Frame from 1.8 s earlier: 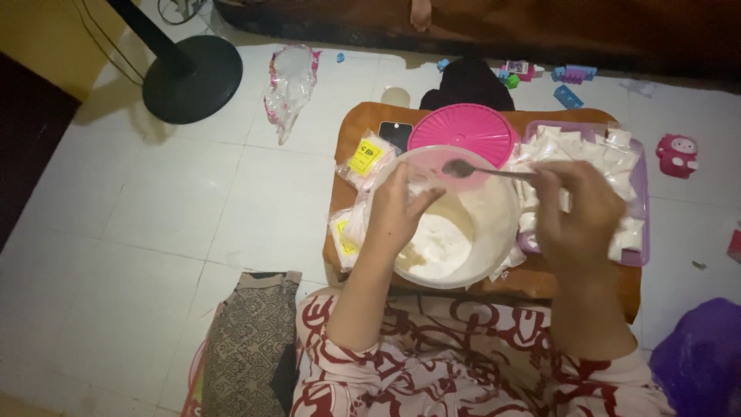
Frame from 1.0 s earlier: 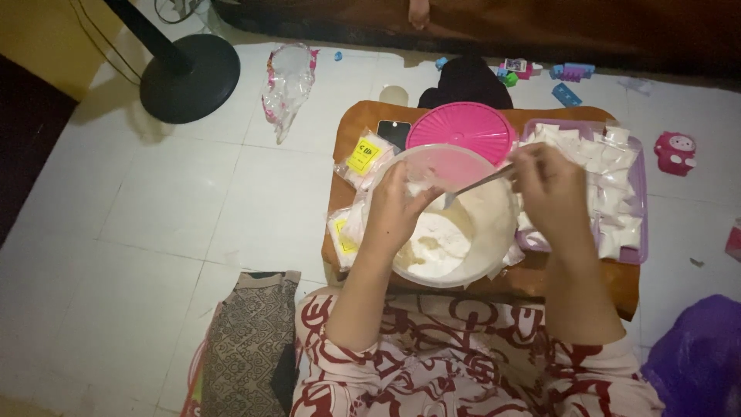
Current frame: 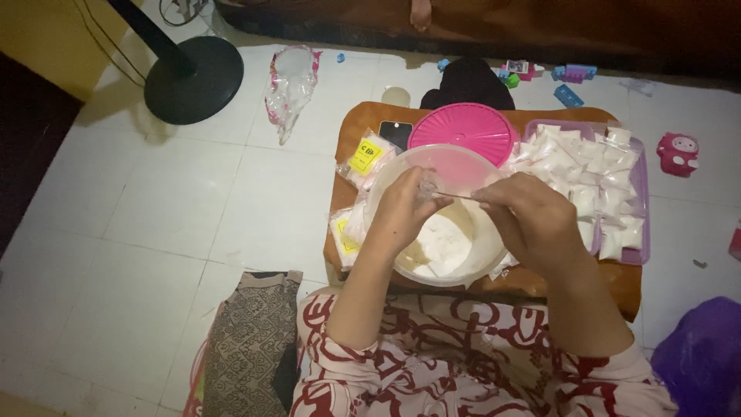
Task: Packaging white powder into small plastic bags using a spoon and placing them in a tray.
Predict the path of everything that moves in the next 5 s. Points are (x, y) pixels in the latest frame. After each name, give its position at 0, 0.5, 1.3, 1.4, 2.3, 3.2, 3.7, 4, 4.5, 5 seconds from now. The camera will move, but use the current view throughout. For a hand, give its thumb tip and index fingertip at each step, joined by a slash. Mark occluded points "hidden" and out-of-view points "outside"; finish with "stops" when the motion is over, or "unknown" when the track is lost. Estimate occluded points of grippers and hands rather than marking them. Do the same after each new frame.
metal spoon: (456, 197) (499, 168) (451, 200) (468, 187) (450, 199) (432, 236) (430, 225) (457, 181) (511, 171) (515, 167)
small plastic bag of white powder: (426, 186) (421, 182) (416, 183) (416, 183) (430, 187) (417, 185) (412, 183) (408, 182) (412, 184) (414, 184)
left hand: (453, 201)/(435, 179) (444, 187)/(422, 181) (449, 179)/(419, 181) (448, 181)/(416, 182) (456, 203)/(432, 186) (450, 177)/(419, 178) (442, 177)/(413, 174) (442, 172)/(410, 174) (440, 182)/(414, 175) (443, 184)/(417, 175)
right hand: (486, 199)/(481, 193) (578, 168)/(560, 177) (472, 178)/(470, 178) (500, 159)/(494, 166) (475, 195)/(472, 195) (439, 221)/(439, 221) (431, 206)/(433, 207) (482, 159)/(481, 164) (551, 147)/(546, 147) (561, 142)/(556, 147)

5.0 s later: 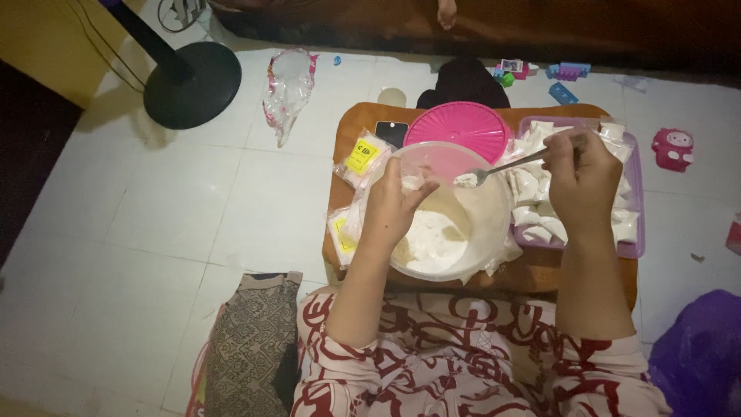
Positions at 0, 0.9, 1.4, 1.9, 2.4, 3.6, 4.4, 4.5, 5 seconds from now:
metal spoon: (512, 164) (471, 177) (493, 173) (436, 229) (479, 178) (464, 182) (432, 230) (430, 238) (471, 174)
left hand: (440, 181)/(414, 173) (451, 202)/(424, 182) (441, 185)/(414, 183) (443, 176)/(411, 179) (438, 179)/(410, 183) (450, 196)/(427, 180) (439, 171)/(413, 173) (441, 171)/(415, 174) (435, 169)/(409, 175)
right hand: (557, 139)/(553, 144) (514, 152)/(510, 167) (557, 194)/(544, 192) (433, 208)/(435, 211) (511, 150)/(504, 158) (503, 171)/(500, 176) (441, 208)/(445, 207) (432, 215)/(431, 214) (517, 140)/(507, 149)

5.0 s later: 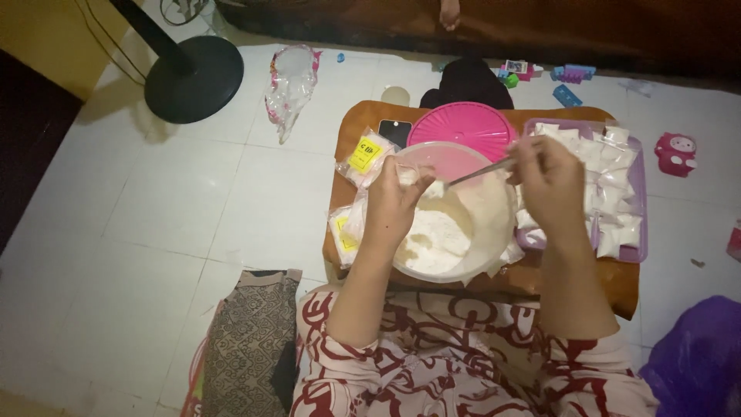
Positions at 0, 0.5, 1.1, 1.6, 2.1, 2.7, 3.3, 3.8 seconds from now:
metal spoon: (475, 174) (514, 158) (446, 190) (464, 196) (437, 220) (439, 243) (449, 236) (449, 236)
small plastic bag of white powder: (408, 176) (424, 185) (425, 184) (421, 184) (417, 181) (418, 183) (423, 184) (429, 185)
left hand: (439, 169)/(412, 174) (445, 198)/(427, 175) (447, 196)/(428, 179) (448, 186)/(423, 173) (446, 181)/(417, 175) (452, 189)/(421, 178) (440, 201)/(421, 177) (433, 201)/(426, 174)
right hand: (521, 140)/(511, 149) (584, 129)/(568, 136) (466, 183)/(465, 185) (495, 220)/(492, 214) (446, 200)/(443, 199) (453, 235)/(454, 234) (428, 198)/(432, 184) (445, 189)/(443, 191)

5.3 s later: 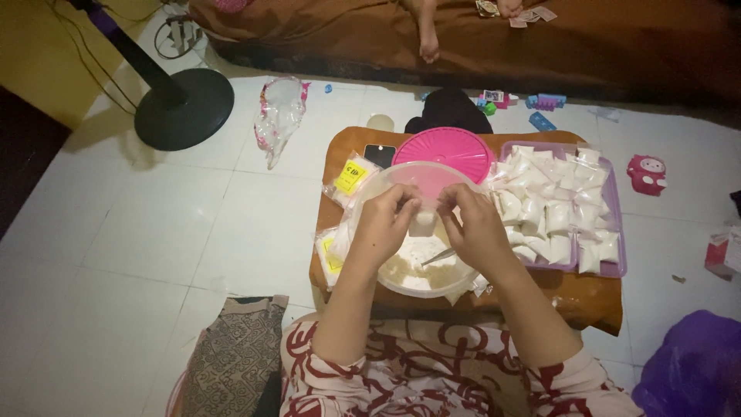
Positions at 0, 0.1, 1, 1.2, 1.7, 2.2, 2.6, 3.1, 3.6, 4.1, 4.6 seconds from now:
left hand: (418, 200)/(420, 201) (420, 203)/(421, 202) (421, 212)/(416, 194) (426, 217)/(419, 194) (423, 211)/(411, 193) (418, 207)/(401, 193) (428, 217)/(414, 196) (426, 215)/(411, 199) (426, 213)/(407, 197) (425, 213)/(409, 197) (426, 219)/(413, 204)

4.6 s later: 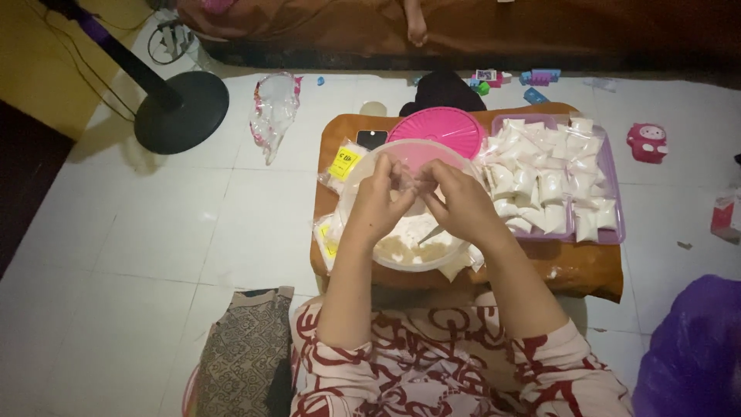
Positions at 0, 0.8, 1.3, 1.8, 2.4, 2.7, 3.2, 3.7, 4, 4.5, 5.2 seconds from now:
small plastic bag of white powder: (415, 197) (417, 188) (467, 163) (582, 192) (601, 216) stops
pack of empty plastic bags: (336, 226) (336, 226) (336, 226) (336, 226) (336, 226) (336, 226) (336, 226) (334, 217) (318, 226) (342, 245) (349, 239)
left hand: (414, 192)/(399, 177) (425, 200)/(406, 171) (430, 197)/(403, 160) (422, 184)/(402, 161) (414, 180)/(397, 165) (403, 172)/(384, 159) (328, 206)/(317, 192) (341, 233)/(318, 208) (322, 236)/(306, 225) (337, 247)/(329, 243) (349, 244)/(339, 242)
right hand: (428, 197)/(423, 185) (431, 184)/(425, 184) (492, 162)/(484, 160) (596, 174)/(595, 177) (461, 171)/(469, 150) (414, 202)/(411, 192) (418, 201)/(422, 190) (419, 199)/(423, 186) (421, 183)/(422, 179) (364, 237)/(348, 234) (373, 216)/(372, 219)

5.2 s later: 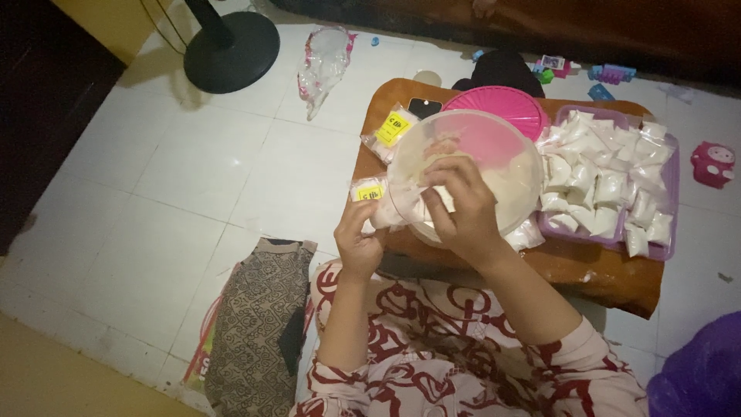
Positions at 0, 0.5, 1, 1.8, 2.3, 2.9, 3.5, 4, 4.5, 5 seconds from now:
pack of empty plastic bags: (394, 205) (367, 185) (374, 195) (384, 181) stops
small empty clear plastic bag: (415, 183) (478, 162) (478, 179) (459, 157) (466, 156) (466, 161) (469, 155) stops
left hand: (391, 211)/(382, 207) (367, 200)/(346, 177) (364, 184)/(361, 175) (446, 156)/(440, 127) (472, 167)/(468, 159) (472, 168)/(471, 167) (469, 154)/(472, 160) (468, 171)/(468, 176) (470, 167)/(474, 170) (474, 167)/(471, 169)
right hand: (426, 184)/(424, 188) (503, 145)/(503, 146) (492, 157)/(494, 160) (474, 175)/(485, 147) (484, 171)/(477, 152) (477, 182)/(475, 164) (484, 171)/(492, 157) (477, 173)/(488, 163) (481, 172)/(495, 170) (478, 173)/(498, 169)

